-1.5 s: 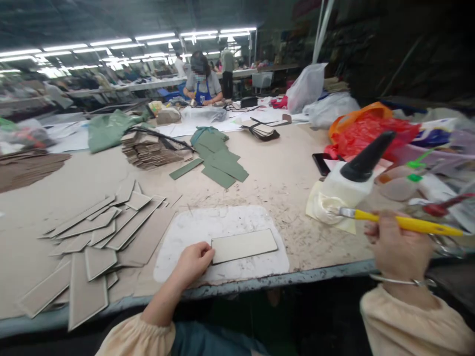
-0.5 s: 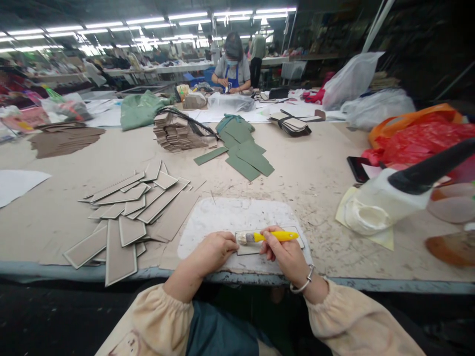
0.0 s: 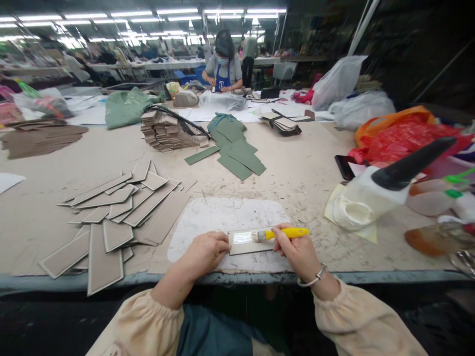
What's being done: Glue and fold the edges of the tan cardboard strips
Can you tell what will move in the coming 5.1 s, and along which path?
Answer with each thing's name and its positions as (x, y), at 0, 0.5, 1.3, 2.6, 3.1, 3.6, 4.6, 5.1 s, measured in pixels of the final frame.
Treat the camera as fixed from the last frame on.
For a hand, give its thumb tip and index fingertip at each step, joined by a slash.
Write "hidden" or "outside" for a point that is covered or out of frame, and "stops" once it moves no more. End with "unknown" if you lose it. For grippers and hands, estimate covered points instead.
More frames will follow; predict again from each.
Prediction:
yellow-handled glue brush: (281, 234) (309, 231) (257, 235) (301, 233) (320, 232) (281, 239) (305, 228) (307, 227)
left hand: (227, 249)/(230, 255) (227, 248)/(230, 256) (228, 248)/(231, 254) (228, 249)/(231, 255) (228, 249)/(230, 255) (228, 249)/(232, 255) (169, 225)/(164, 218) (164, 224)/(160, 213)
right hand: (275, 229)/(272, 234) (304, 225)/(302, 231) (254, 230)/(252, 233) (296, 228)/(296, 239) (313, 227)/(311, 230) (276, 233)/(274, 237) (296, 221)/(294, 223) (300, 221)/(297, 221)

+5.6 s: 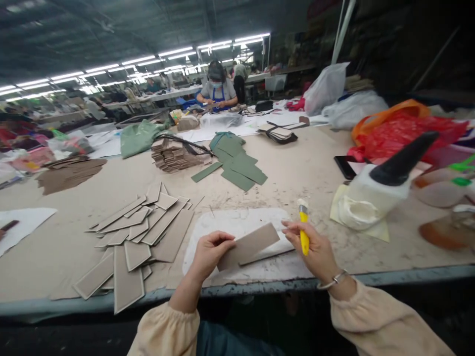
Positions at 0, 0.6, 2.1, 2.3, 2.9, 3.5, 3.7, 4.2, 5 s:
yellow-handled glue brush: (304, 227) (320, 221) (304, 225) (304, 226) (302, 226) (303, 225) (302, 224) (300, 225) (261, 250)
tan cardboard strip: (249, 245) (273, 239) (266, 244) (266, 245) (267, 245) (267, 244) (267, 245) (267, 245) (272, 245)
left hand: (233, 242)/(232, 241) (234, 253)/(238, 255) (237, 257)/(241, 262) stops
right hand: (288, 235)/(287, 230) (302, 227)/(307, 229) (291, 232)/(292, 233) (291, 232)/(292, 233) (291, 232)/(291, 233) (291, 233)/(291, 233) (291, 232)/(291, 234) (291, 233)/(290, 235) (252, 277)/(255, 259)

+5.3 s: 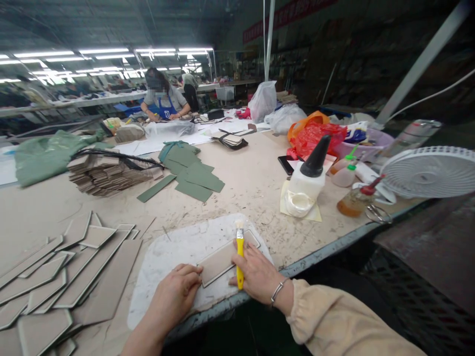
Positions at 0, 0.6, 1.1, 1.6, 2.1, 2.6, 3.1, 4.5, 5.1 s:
yellow-handled glue brush: (240, 253) (252, 244) (252, 244) (260, 228) (258, 222) (243, 243) (224, 260) (222, 256) (222, 255)
green strip with pale backing: (229, 258) (230, 258) (228, 261) (225, 256) (222, 250) (197, 261) (177, 280) (198, 291) (203, 298)
tan cardboard strip: (229, 258) (230, 257) (228, 260) (225, 256) (222, 250) (197, 261) (177, 280) (198, 291) (203, 298)
left hand: (197, 280)/(201, 287) (213, 277)/(207, 260) (218, 281)/(207, 263) (203, 268)/(198, 271) (201, 270)/(201, 263) (141, 257)/(160, 248) (125, 259)/(152, 246) (192, 263)/(191, 263) (192, 264)/(190, 270)
right hand: (230, 286)/(233, 265) (241, 268)/(242, 254) (244, 270)/(243, 251) (246, 240)/(251, 235) (244, 232)/(252, 231) (228, 255)/(239, 255) (207, 277)/(216, 274) (206, 274)/(216, 273) (211, 266)/(215, 269)

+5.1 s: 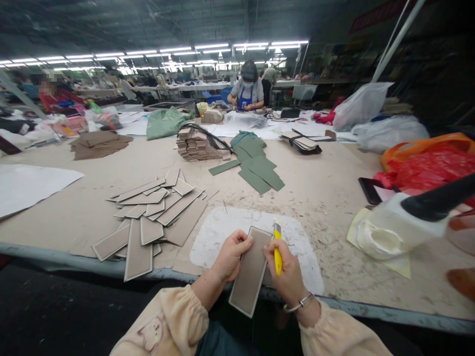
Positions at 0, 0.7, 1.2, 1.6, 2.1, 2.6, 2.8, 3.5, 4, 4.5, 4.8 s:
yellow-handled glue brush: (278, 246) (306, 237) (313, 247) (315, 254) (312, 256) (334, 251) (317, 251) (298, 244) (329, 245) (284, 254) (280, 252)
green strip with pale backing: (251, 271) (236, 240) (179, 180) (149, 196) stops
tan cardboard strip: (251, 271) (236, 240) (179, 180) (149, 196) stops
green strip with pale backing: (255, 181) (255, 181) (255, 181) (257, 177) (255, 178) (283, 238) (294, 304) (274, 297) (280, 257) (265, 258) (265, 258)
left hand: (253, 239)/(245, 243) (239, 223)/(241, 224) (192, 179)/(182, 173) (268, 193)/(260, 182) (261, 191)/(261, 190) (256, 228)/(255, 225) (255, 259)/(251, 249) (266, 313)/(254, 300) (253, 249)/(254, 241) (244, 267)/(251, 271) (244, 267)/(249, 272)
right hand: (266, 250)/(268, 254) (290, 241)/(292, 242) (297, 253)/(297, 254) (301, 260)/(301, 260) (301, 261)/(300, 263) (315, 257)/(316, 256) (296, 265)/(302, 259) (283, 254)/(286, 252) (328, 243)/(317, 235) (283, 246)/(278, 251) (277, 246)/(275, 252)

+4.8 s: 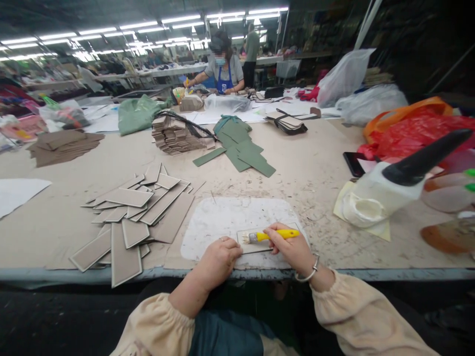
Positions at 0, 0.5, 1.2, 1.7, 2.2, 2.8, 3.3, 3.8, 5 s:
yellow-handled glue brush: (271, 235) (309, 229) (269, 242) (307, 236) (339, 232) (290, 241) (319, 234) (303, 235) hidden
green strip with pale backing: (258, 242) (271, 239) (263, 239) (272, 238) (272, 238) (269, 239) (272, 239) (271, 237) (270, 241)
left hand: (237, 254)/(243, 258) (237, 253)/(243, 259) (238, 253)/(242, 258) (237, 252)/(241, 258) (236, 252)/(241, 258) (238, 251)/(241, 258) (237, 252)/(241, 259) (238, 252)/(242, 257) (219, 240)/(219, 231)
right hand: (268, 230)/(266, 236) (305, 222)/(303, 229) (265, 236)/(265, 242) (304, 228)/(304, 236) (333, 222)/(328, 230) (293, 232)/(292, 240) (313, 224)/(311, 233) (300, 226)/(299, 235) unknown

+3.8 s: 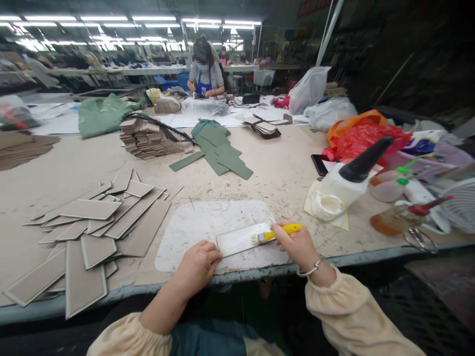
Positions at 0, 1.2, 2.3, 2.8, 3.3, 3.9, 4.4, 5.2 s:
yellow-handled glue brush: (276, 233) hidden (286, 217) (286, 215) (291, 216) (284, 220) stops
tan cardboard strip: (147, 226) (147, 226) (210, 223) (244, 235) (249, 235) (246, 237) stops
left hand: (217, 257)/(221, 262) (197, 248)/(196, 238) (197, 241)/(193, 224) (215, 248)/(217, 231) (213, 254)/(220, 257) stops

